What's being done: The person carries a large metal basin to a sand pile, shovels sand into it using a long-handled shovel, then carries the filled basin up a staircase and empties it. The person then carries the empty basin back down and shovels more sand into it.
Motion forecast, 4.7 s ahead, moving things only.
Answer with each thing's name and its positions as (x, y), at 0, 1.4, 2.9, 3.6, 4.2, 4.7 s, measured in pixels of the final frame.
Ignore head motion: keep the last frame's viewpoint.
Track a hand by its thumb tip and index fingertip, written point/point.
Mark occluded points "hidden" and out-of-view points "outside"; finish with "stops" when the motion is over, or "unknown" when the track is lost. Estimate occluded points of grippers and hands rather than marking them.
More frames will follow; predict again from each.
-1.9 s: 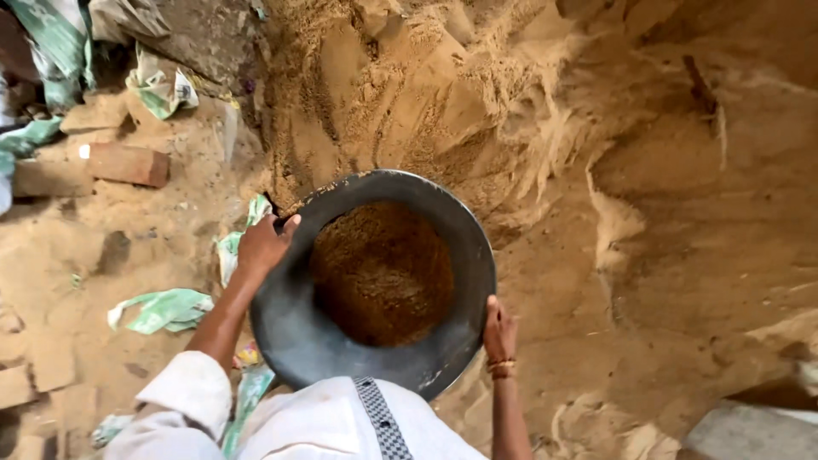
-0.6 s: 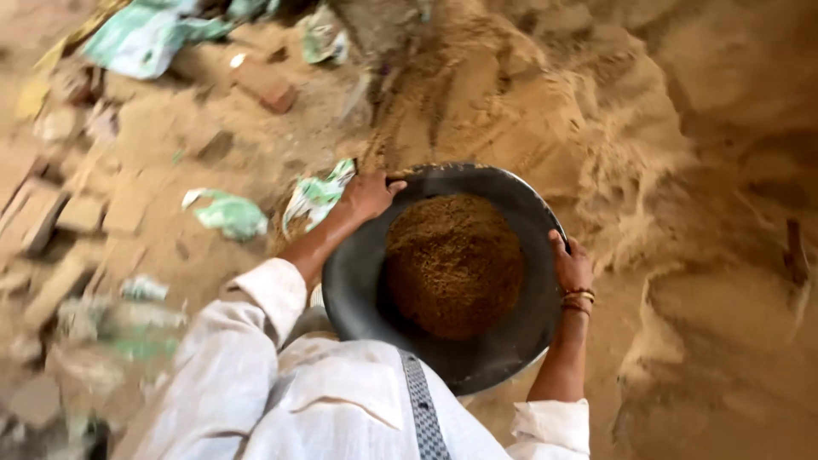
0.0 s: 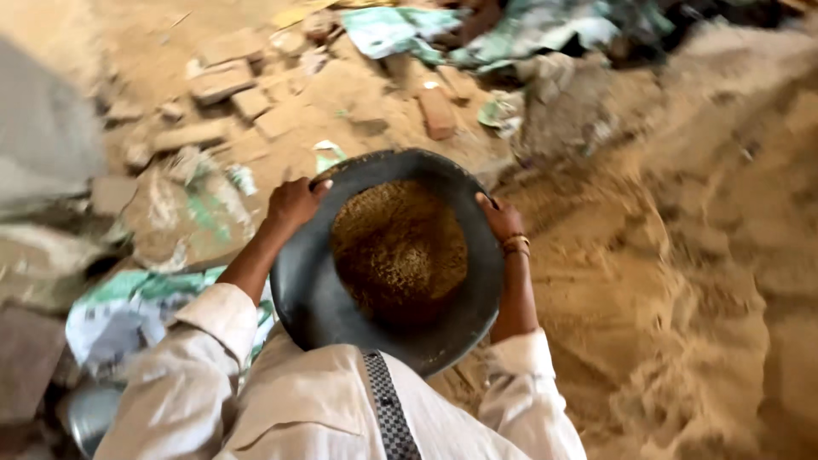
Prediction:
metal basin filled with sand: (389, 261) (283, 99) outside outside outside outside
left hand: (328, 183)/(305, 195) (188, 24)/(174, 44) outside outside outside outside
right hand: (478, 193)/(492, 215) (353, 10)/(372, 33) outside outside outside outside

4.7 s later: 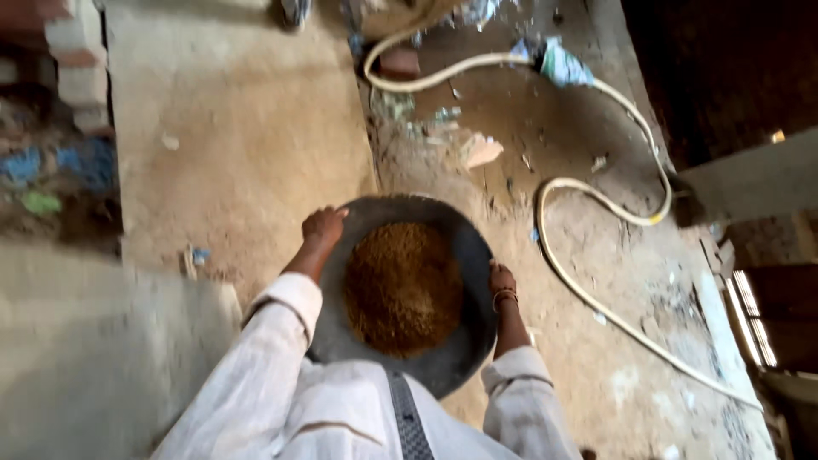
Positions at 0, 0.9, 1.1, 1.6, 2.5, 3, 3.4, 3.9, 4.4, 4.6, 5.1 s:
metal basin filled with sand: (401, 294) (344, 109) (342, 78) outside outside outside outside outside outside outside outside
left hand: (345, 208)/(330, 213) (252, 26)/(240, 48) outside/(238, 17) outside outside outside outside outside outside outside outside
right hand: (492, 255)/(495, 263) (420, 57)/(422, 66) (411, 25)/(410, 34) outside outside outside outside outside outside outside outside

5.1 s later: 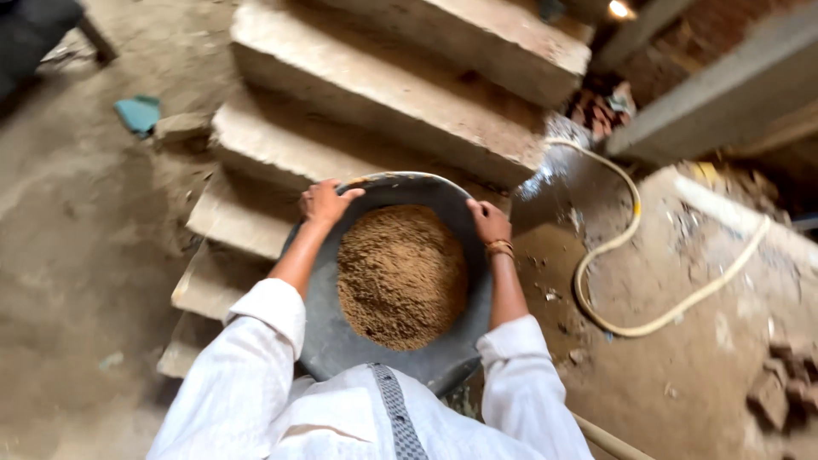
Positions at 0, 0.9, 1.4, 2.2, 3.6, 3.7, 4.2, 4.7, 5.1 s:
metal basin filled with sand: (392, 281) (399, 166) (398, 42) outside outside outside outside outside outside
left hand: (362, 192)/(340, 186) (366, 61)/(346, 62) outside outside outside outside outside outside outside
right hand: (470, 201)/(474, 207) (482, 81)/(493, 106) outside outside outside outside outside outside outside

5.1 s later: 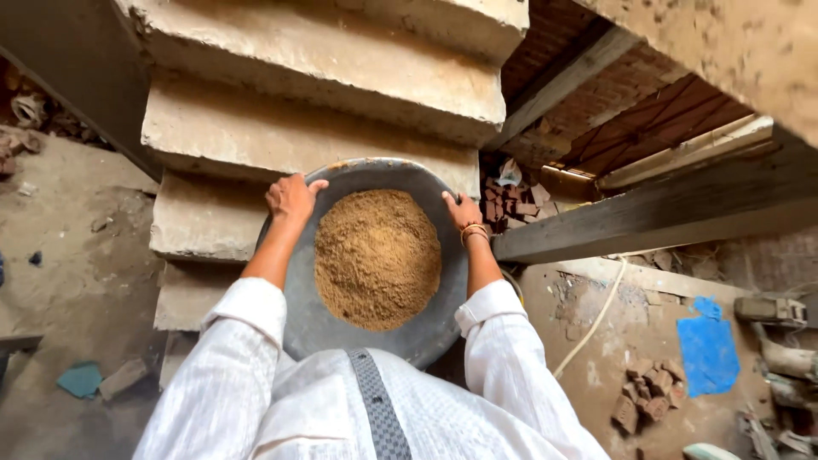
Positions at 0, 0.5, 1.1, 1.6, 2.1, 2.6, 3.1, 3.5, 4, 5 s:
metal basin filled with sand: (371, 264) (378, 203) (404, 138) (424, 93) outside outside outside outside outside hidden
left hand: (327, 181)/(300, 187) (308, 134)/(281, 142) (300, 108)/(305, 129) (328, 19)/(320, 51) outside outside outside outside outside (216, 65)/(234, 114)
right hand: (444, 190)/(459, 192) (468, 127)/(483, 139) (503, 84)/(512, 100) (525, 67)/(530, 91) outside outside outside outside outside outside

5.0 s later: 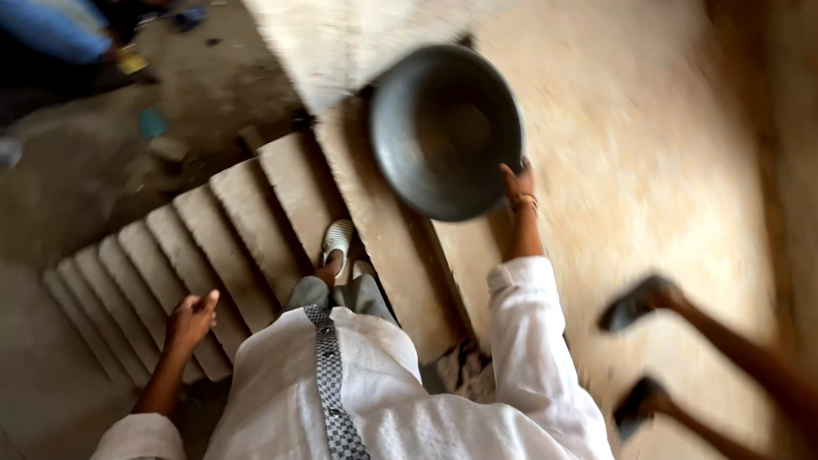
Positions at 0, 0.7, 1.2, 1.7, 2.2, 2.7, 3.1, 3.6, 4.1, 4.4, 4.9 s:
empty metal basin: (447, 132) (285, 208) (228, 284) (187, 263) (163, 256) (104, 290) (111, 321) (92, 347) (78, 345) (66, 353) (47, 367)
left hand: (222, 293)/(212, 307) (194, 301)/(222, 295) (184, 397)/(178, 385) (99, 416)/(89, 390) (67, 398)/(57, 391) (47, 429)/(40, 432) (99, 440)/(105, 439) (82, 454)/(95, 458) (44, 441)/(53, 456) (27, 452)/(36, 458) outside/(38, 457)
right hand: (500, 165)/(518, 161) (376, 241)/(377, 242) (330, 215)/(323, 211) (28, 178)/(18, 169) outside outside outside outside outside outside outside

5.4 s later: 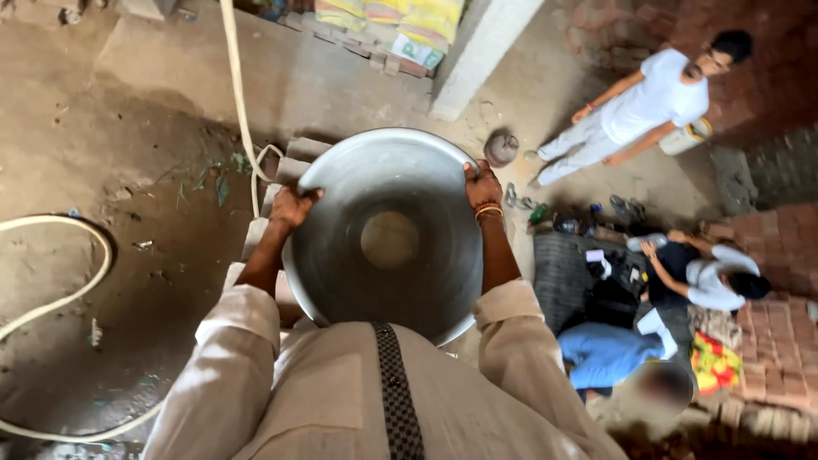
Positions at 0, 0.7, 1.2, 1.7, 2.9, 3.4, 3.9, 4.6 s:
empty metal basin: (390, 238) (414, 186) (408, 158) (402, 133) (395, 88) (372, 77) (360, 67) (318, 39)
left hand: (323, 191)/(305, 184) (372, 133)/(354, 125) (365, 119)/(348, 124) (357, 103)/(343, 103) (356, 67)/(348, 70) (333, 62)/(327, 68) (324, 50)/(317, 54) (280, 34)/(274, 40)
right hand: (467, 164)/(477, 161) (486, 135)/(495, 138) (468, 104)/(478, 105) (451, 77)/(460, 77) (432, 46)/(440, 49) (398, 26)/(405, 28) (385, 23)/(391, 25) outside

